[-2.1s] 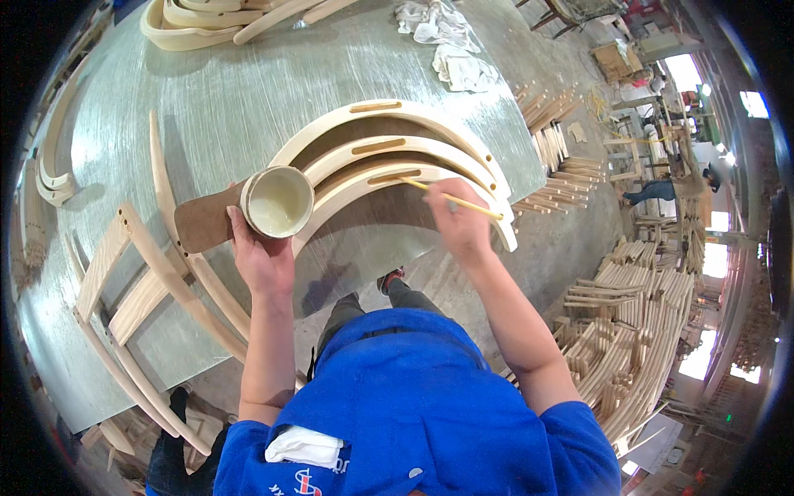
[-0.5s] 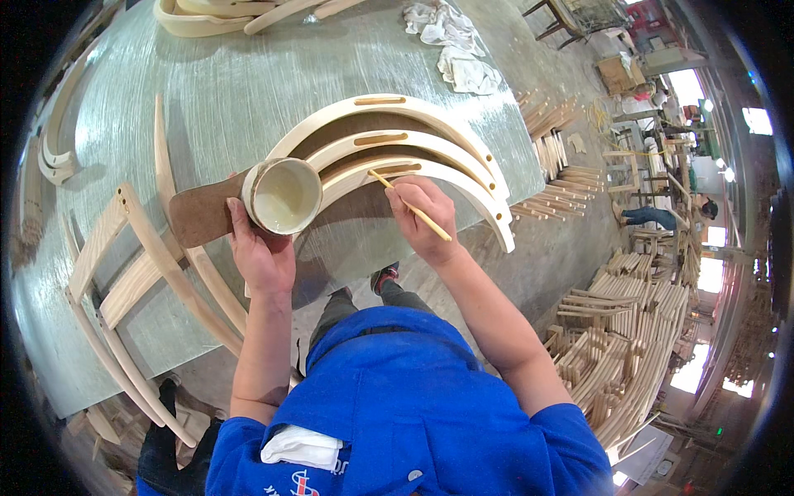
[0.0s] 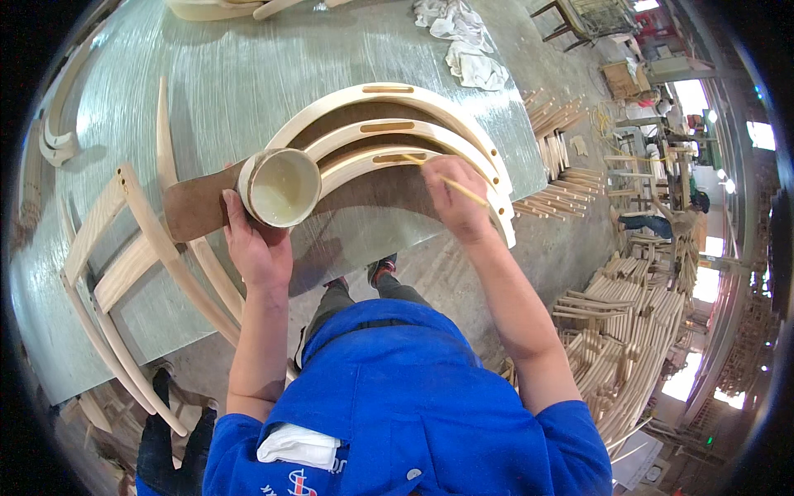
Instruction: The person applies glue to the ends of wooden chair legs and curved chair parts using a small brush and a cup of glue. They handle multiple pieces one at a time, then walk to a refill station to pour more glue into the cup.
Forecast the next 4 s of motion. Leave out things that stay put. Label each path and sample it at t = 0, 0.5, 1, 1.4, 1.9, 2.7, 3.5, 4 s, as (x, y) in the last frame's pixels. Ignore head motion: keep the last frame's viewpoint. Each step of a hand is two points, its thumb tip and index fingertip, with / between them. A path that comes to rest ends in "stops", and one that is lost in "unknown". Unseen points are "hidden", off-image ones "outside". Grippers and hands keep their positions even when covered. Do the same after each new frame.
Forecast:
glue cup with cardboard tab: (279, 187) (287, 187) (277, 190) (272, 196) (276, 200) (271, 208) stops
thin wooden glue brush: (447, 181) (409, 187) (441, 170) (425, 173) (462, 131) (441, 139) (449, 137) (457, 127)
left hand: (227, 196)/(234, 168) (231, 194)/(239, 166) (223, 197)/(231, 169) (221, 204)/(228, 178) (224, 209)/(229, 182) (219, 219)/(227, 189) stops
right hand: (428, 173)/(432, 170) (393, 172)/(402, 175) (422, 165)/(428, 167) (409, 172)/(413, 171) (444, 125)/(446, 130) (420, 134)/(425, 138) (428, 133)/(432, 134) (446, 127)/(455, 128)

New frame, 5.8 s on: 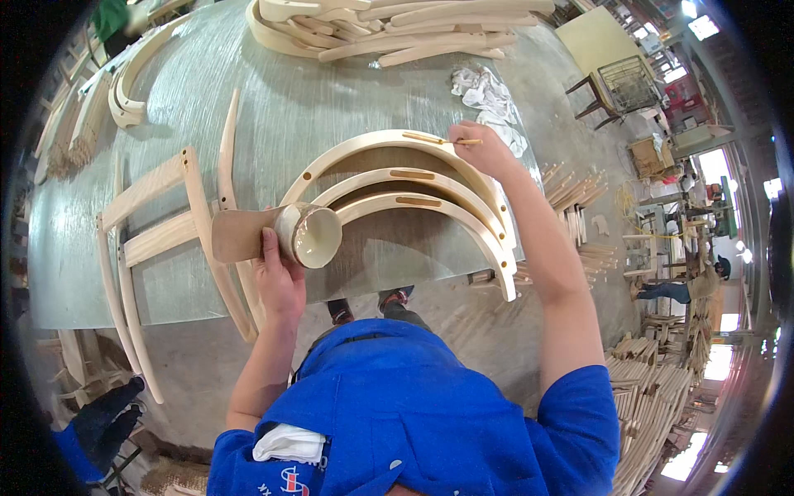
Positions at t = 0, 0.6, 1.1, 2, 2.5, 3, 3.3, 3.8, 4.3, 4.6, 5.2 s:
glue cup with cardboard tab: (309, 236) (479, 163) (506, 159) stops
thin wooden glue brush: (460, 141) (545, 216) (527, 195) (540, 242) (550, 232) (519, 142) (550, 152) (538, 170) (529, 187) (532, 168) (501, 130)
curved wooden chair backrest: (419, 139) (419, 139) (419, 139) (427, 119) (424, 124) (427, 128) (426, 132) (424, 137) (426, 135) (430, 131) (430, 126)
left hand: (266, 231)/(271, 212) (465, 135)/(464, 140) (477, 130)/(469, 124) (311, 143)/(307, 124) (304, 159)/(300, 140) (303, 176)/(296, 150) (303, 185)/(296, 159) (297, 190)/(291, 163) (298, 188)/(289, 163) (302, 182)/(295, 154) (314, 178)/(306, 148)
right hand: (456, 141)/(459, 142) (555, 228)/(549, 219) (535, 212)/(531, 208) (548, 253)/(543, 248) (555, 233)/(552, 231) (523, 138)/(519, 141) (552, 147)/(549, 151) (540, 163)/(539, 167) (536, 185)/(530, 186) (541, 170)/(536, 171) (497, 124)/(498, 136)

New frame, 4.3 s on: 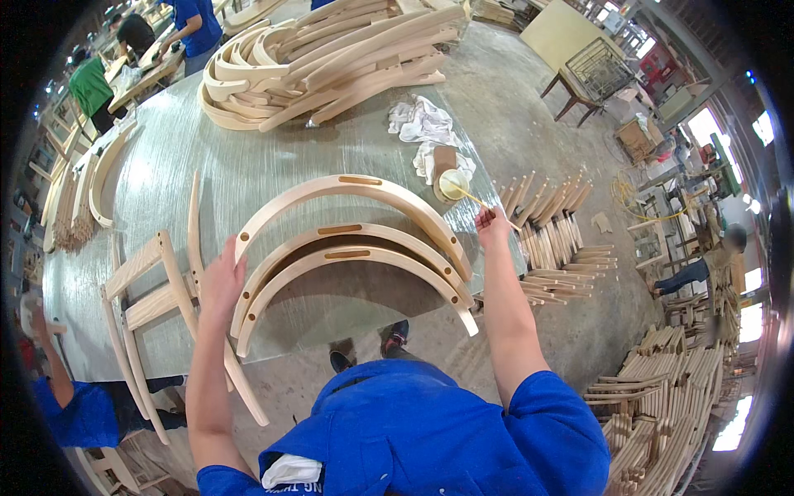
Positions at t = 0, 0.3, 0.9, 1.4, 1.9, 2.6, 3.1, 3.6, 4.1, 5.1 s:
thin wooden glue brush: (488, 208) (476, 190) (410, 167) (414, 167) (405, 161) (409, 174) (484, 212) (473, 220) stops
curved wooden chair backrest: (360, 184) (358, 181) (347, 181) (350, 182) (349, 182) (353, 182) (347, 189) (339, 193) stops
wooden chair leg frames: (153, 298) (153, 298) (153, 298) (153, 298) (153, 298) (153, 298) (153, 298) (153, 300) (157, 300) (109, 300)
left hand: (241, 259)/(232, 238) (241, 254)/(232, 230) (244, 251)/(235, 226) (244, 252)/(234, 227) (245, 253)/(235, 228) (244, 255)/(235, 230) (247, 259)/(239, 243) (239, 381)/(212, 378) (231, 363)/(227, 362) (142, 383)/(147, 386)
right hand: (495, 204)/(488, 207) (488, 188)/(483, 191) (411, 158)/(417, 168) (415, 155)/(422, 167) (403, 154)/(408, 164) (414, 174)/(417, 173) (491, 210)/(485, 208) (485, 223)/(476, 227) (324, 294)/(324, 298) (165, 399)/(168, 397)

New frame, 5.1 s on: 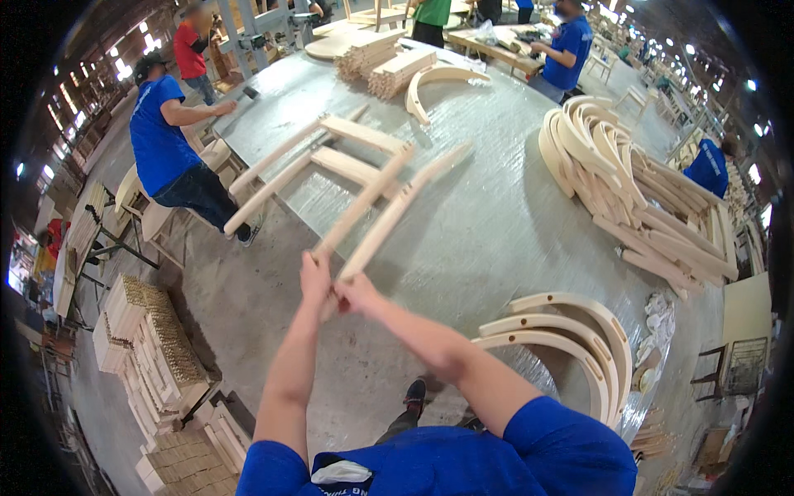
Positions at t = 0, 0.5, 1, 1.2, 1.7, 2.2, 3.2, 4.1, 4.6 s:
curved wooden chair backrest: (602, 316) (602, 316) (601, 317) (561, 302) (426, 203) (432, 167) (462, 126) (428, 85) (428, 85)
curved wooden chair backrest: (588, 336) (588, 336) (587, 335) (550, 328) (439, 211) (455, 170) (485, 130) (443, 80) (443, 80)
curved wooden chair backrest: (577, 351) (577, 351) (578, 352) (548, 351) (467, 218) (481, 166) (495, 125) (457, 86) (457, 86)
wooden chair leg frames: (354, 164) (338, 161) (338, 161) (338, 161) (338, 161) (338, 161) (337, 168) (356, 154) (441, 198)
left hand: (325, 250)/(319, 254) (498, 327)/(507, 286) (520, 340)/(546, 297) (477, 368)/(490, 318) (470, 305)/(428, 281) (449, 253)/(445, 226) (336, 263)/(326, 249) (347, 265)/(339, 248) (461, 266)/(461, 254)
right hand: (333, 286)/(334, 286) (503, 401)/(499, 398) (597, 380)/(590, 372) (576, 365)/(568, 355) (451, 258)/(454, 235) (489, 258)/(498, 225) (492, 183)/(507, 161) (527, 231)/(522, 231) (572, 367)/(567, 365)

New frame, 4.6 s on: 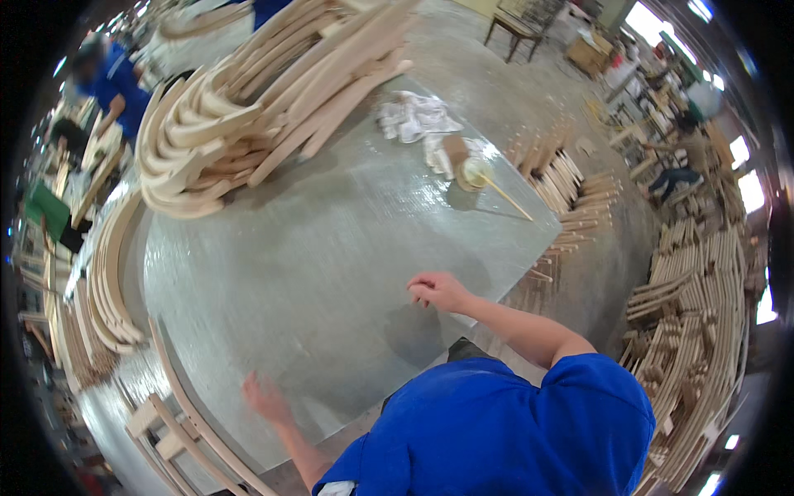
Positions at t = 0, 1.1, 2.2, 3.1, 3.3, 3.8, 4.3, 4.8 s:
glue cup with cardboard tab: (471, 174) (471, 174) (471, 174) (471, 174) (471, 174) (478, 184) (559, 235) (653, 280)
thin wooden glue brush: (505, 196) (522, 170) (437, 105) (484, 167) (491, 166) (495, 172) stops
white rag: (414, 117) (425, 118) (424, 100) (379, 112) (419, 113) (411, 111) stops
left hand: (265, 379)/(253, 373) (416, 120)/(409, 104) (395, 81)/(418, 84) (394, 96)/(381, 98) (435, 133)/(418, 122) (453, 155)/(449, 156) (537, 223)/(547, 224) (639, 271)/(642, 274)
right hand: (414, 287)/(410, 286) (529, 185)/(524, 184) (443, 134)/(440, 134) (497, 176)/(496, 179) (493, 181)/(495, 185) (542, 223)/(542, 217) (545, 417)/(543, 418) (602, 372)/(599, 375)

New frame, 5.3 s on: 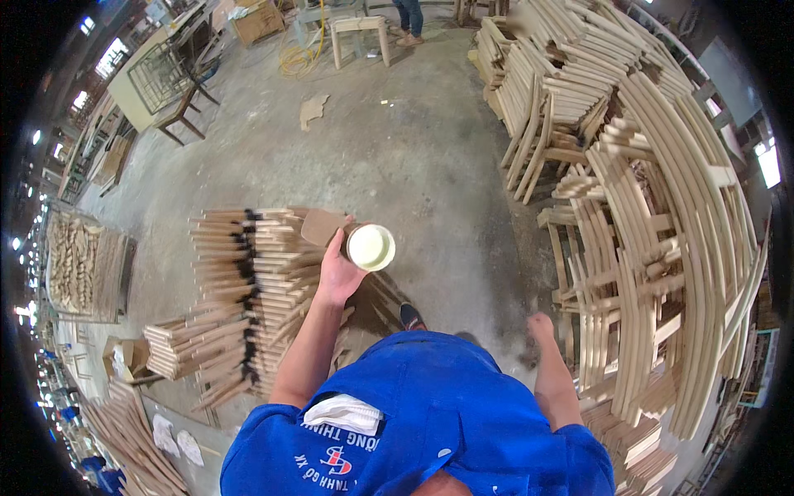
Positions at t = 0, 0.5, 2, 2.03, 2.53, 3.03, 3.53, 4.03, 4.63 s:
glue cup with cardboard tab: (370, 247) (330, 59) (193, 34) (191, 33) (195, 17) (183, 22) (176, 20) (180, 19) (185, 12)
left hand: (333, 233)/(353, 222) (323, 118)/(336, 112) (195, 72)/(201, 70) (194, 69)/(200, 67) (199, 39)/(206, 38) (183, 47)/(189, 46) (177, 40)/(182, 40) (178, 40)/(183, 40) (186, 30)/(190, 29)
right hand: (520, 321)/(522, 321) (487, 211)/(492, 215) (250, 44)/(253, 44) (256, 42)/(259, 42) (271, 49)/(275, 51) (217, 27)/(217, 28) (238, 32)/(240, 33) (207, 30)/(208, 31) (216, 28)/(216, 29)

